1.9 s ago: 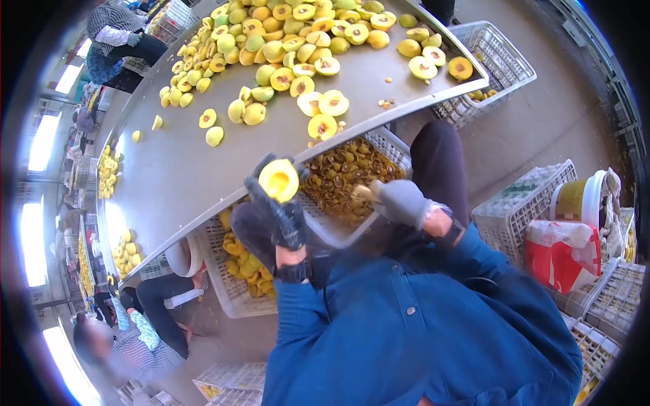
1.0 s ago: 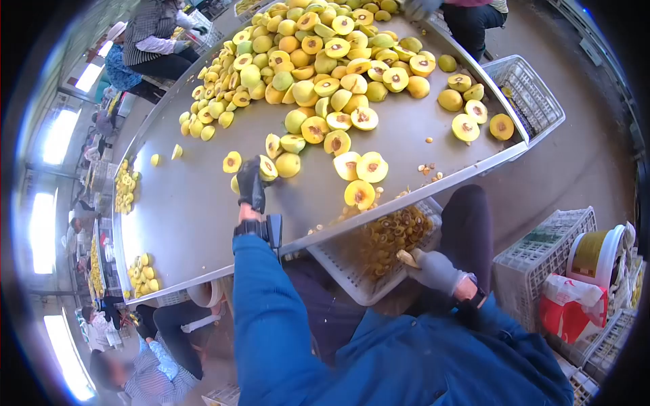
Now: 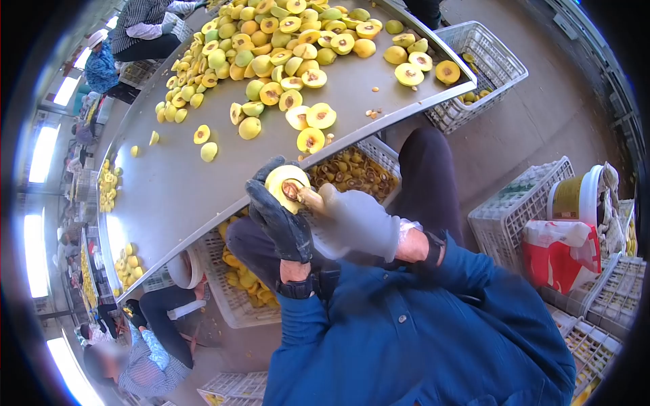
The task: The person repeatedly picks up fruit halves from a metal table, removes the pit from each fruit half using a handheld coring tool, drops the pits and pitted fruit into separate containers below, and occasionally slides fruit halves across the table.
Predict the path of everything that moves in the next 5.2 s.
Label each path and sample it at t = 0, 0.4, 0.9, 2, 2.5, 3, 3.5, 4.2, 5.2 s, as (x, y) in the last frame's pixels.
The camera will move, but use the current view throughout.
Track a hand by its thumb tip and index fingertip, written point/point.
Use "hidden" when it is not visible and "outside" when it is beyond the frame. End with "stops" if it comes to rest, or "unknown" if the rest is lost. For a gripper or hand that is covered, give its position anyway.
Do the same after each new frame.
wooden-handled coring tool: (311, 200) (315, 203) (325, 221) (357, 191) (351, 206) (357, 197) (330, 172) (307, 202) (321, 204)
yellow peach half: (287, 188) (295, 188) (309, 201) (240, 218) (241, 220) hidden hidden hidden hidden
yellow peach half: (249, 128) (249, 128) (249, 128) (249, 128) (249, 128) (249, 128) (254, 154) (285, 193) (285, 202)
left hand: (257, 194)/(271, 171) (257, 184)/(281, 162) (275, 187)/(304, 177) (211, 226)/(229, 199) (241, 226)/(222, 211) (244, 139)/(229, 128) (239, 155)/(247, 143) (253, 187)/(278, 171) (259, 202)/(275, 181)
right hand: (318, 217)/(325, 206) (321, 220)/(326, 211) (334, 238)/(335, 228) (362, 202)/(367, 192) (355, 215)/(363, 206) (358, 205)/(365, 196) (332, 188)/(337, 177) (318, 220)/(324, 208) (329, 220)/(337, 206)

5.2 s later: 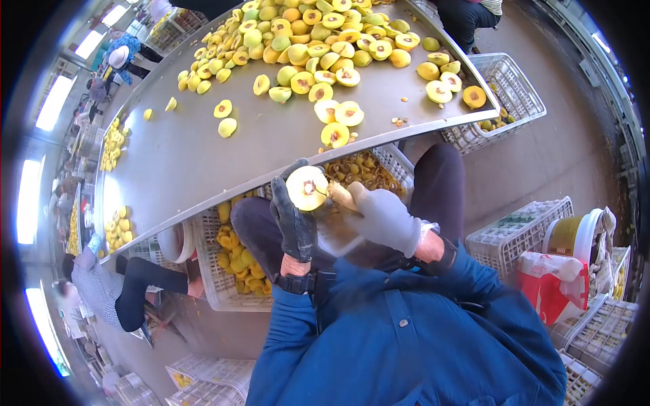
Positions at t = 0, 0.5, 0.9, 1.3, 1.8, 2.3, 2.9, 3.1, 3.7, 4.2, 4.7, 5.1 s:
wooden-handled coring tool: (341, 196) (334, 206) (347, 197) (348, 218) (342, 219) (332, 215) (361, 183) (373, 215) (363, 202) (353, 189) (330, 184) (336, 194)
yellow peach half: (307, 188) (314, 197) (328, 185) (331, 195) (328, 198) (316, 194) (248, 205) (219, 237) hidden hidden hidden hidden
yellow peach half: (227, 127) (227, 127) (227, 127) (227, 127) (227, 127) (227, 127) (227, 127) (227, 127) (227, 124) (245, 135) (308, 173) (317, 178)
left hand: (283, 182)/(300, 165) (291, 229)/(299, 210) (322, 177)/(329, 161) (310, 189)/(332, 169) (298, 177)/(336, 182) (276, 178)/(322, 175) (216, 214)/(240, 184) (200, 248)/(212, 223) (233, 128)/(216, 121) (230, 130)/(246, 124) (280, 170)/(298, 156) (300, 158)/(315, 153)
right hand: (346, 213)/(357, 201) (343, 223)/(352, 210) (360, 216)/(364, 205) (348, 240)/(346, 243) (342, 238)/(344, 236) (343, 243)/(349, 247) (360, 202)/(364, 195) (376, 220)/(374, 212) (379, 226)/(373, 216) (355, 202)/(352, 191) (336, 201)/(343, 188) (342, 211)/(347, 201)

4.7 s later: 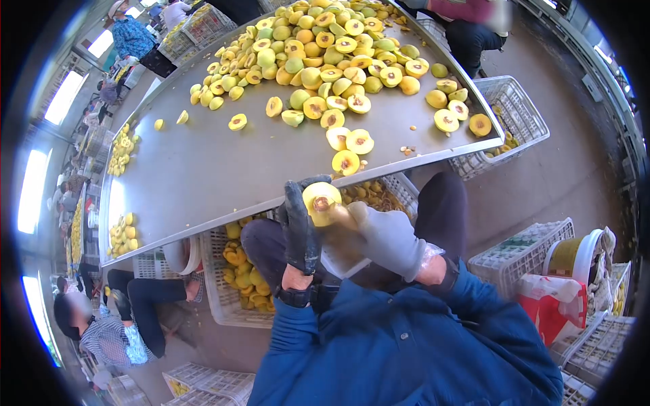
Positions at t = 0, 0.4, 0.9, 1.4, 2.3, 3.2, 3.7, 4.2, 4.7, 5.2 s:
wooden-handled coring tool: (342, 215) (347, 223) (348, 236) (350, 240) (368, 232) (360, 230) (333, 186) (331, 277) (337, 298) (350, 286)
yellow peach half: (321, 203) (330, 208) (336, 217) (343, 221) (234, 234) hidden hidden hidden hidden hidden
yellow peach half: (238, 122) (238, 122) (238, 122) (238, 122) (238, 122) (262, 134) (312, 208) (310, 274) (323, 290) (344, 275)
left hand: (295, 200)/(312, 185) (314, 189)/(328, 184) (301, 188)/(337, 192) (297, 195)/(340, 206) (216, 234)/(223, 222) (265, 136)/(259, 125) (309, 201)/(295, 178) (303, 273)/(286, 243) (306, 286)/(311, 251) (331, 270)/(343, 238)
right hand: (348, 231)/(354, 220) (352, 240)/(357, 230) (349, 252)/(346, 246) (349, 259)/(346, 253) (368, 242)/(369, 232) (362, 239)/(358, 227) (324, 205)/(335, 191) (336, 295)/(348, 282) (340, 319)/(347, 318) (353, 304)/(359, 307)

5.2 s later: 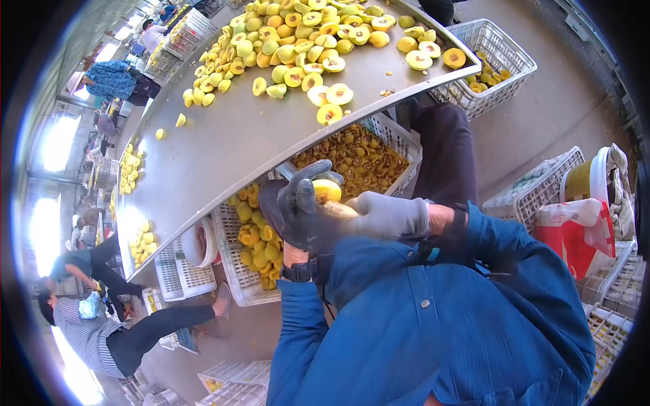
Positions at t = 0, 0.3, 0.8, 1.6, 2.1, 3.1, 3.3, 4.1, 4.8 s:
wooden-handled coring tool: (338, 210) (337, 174) (363, 159) (372, 166) (323, 111) (331, 146) (333, 148) (339, 163) (370, 179)
yellow peach half: (324, 192) (321, 152) (263, 175) hidden hidden hidden hidden hidden hidden
yellow peach half: (259, 86) (259, 86) (259, 86) (264, 91) (297, 129) (308, 127) (311, 124) (324, 132) (246, 217)
left hand: (306, 181)/(320, 159) (288, 147)/(315, 131) (248, 177)/(255, 167) (268, 93)/(259, 87) (305, 130)/(285, 119) (280, 123)/(291, 111) (288, 116)/(295, 108) (287, 121)/(319, 107) (237, 218)/(236, 216)
right hand: (344, 229)/(354, 234) (347, 192)/(355, 205) (363, 171)/(370, 169) (374, 176)/(381, 172) (311, 122)/(317, 120) (334, 161)/(346, 149) (336, 165)/(346, 152) (341, 181)/(345, 181) (374, 185)/(380, 180)

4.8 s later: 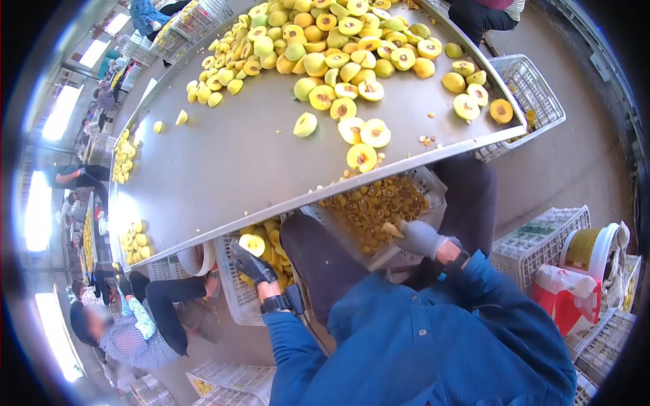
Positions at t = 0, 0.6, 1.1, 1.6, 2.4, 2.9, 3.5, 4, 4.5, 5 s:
wooden-handled coring tool: (392, 230) (400, 225) (397, 223) (395, 222) hidden hidden hidden hidden hidden (413, 162)
green-skinned peach half: (305, 125) (308, 119) (417, 101) (425, 78) stops
large yellow peach half: hidden hidden hidden hidden hidden hidden (300, 45) (313, 70) (338, 108) (367, 152)
left hand: (243, 246)/(241, 242) (318, 124)/(298, 105) (423, 109)/(424, 78) (353, 64)/(337, 48) (312, 42)/(295, 27) (313, 58)/(307, 47) (304, 43)/(296, 32) (316, 75)/(312, 62) (339, 116)/(336, 92) (372, 157)/(359, 130)
right hand: (396, 239)/(402, 233) (405, 235)/(408, 230) (401, 233)/(406, 230) (397, 231)/(404, 228) (393, 236)/(398, 231) (394, 242)/(395, 230) (393, 240)/(389, 234) (390, 238)/(391, 234) (393, 230)/(396, 228) (402, 170)/(409, 154)

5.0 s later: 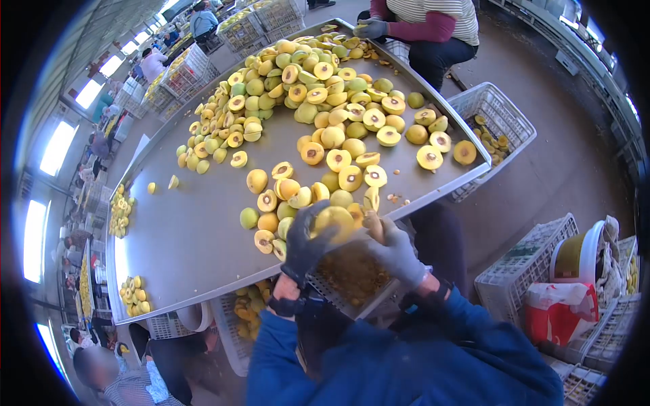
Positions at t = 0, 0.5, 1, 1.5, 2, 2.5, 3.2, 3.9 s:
wooden-handled coring tool: (374, 227) (365, 261) (364, 264) (363, 279) (354, 290) (357, 287) (361, 304) (389, 259)
large yellow peach half: (333, 223) (357, 259) (349, 270) (335, 277) (337, 285) (343, 278) (358, 294) (285, 294)
left hand: (337, 227)/(325, 204) (358, 272)/(352, 247) (351, 283)/(346, 260) (307, 276)/(315, 251) (311, 286)/(321, 261) (325, 270)/(329, 250) (339, 286)/(352, 262) (259, 295)/(273, 274)
right hand: (363, 237)/(371, 219) (362, 280)/(366, 260) (354, 282)/(369, 267) (356, 295)/(371, 285) (358, 306)/(369, 295) (361, 303)/(366, 294) (365, 321)/(368, 317) (394, 265)/(399, 260)

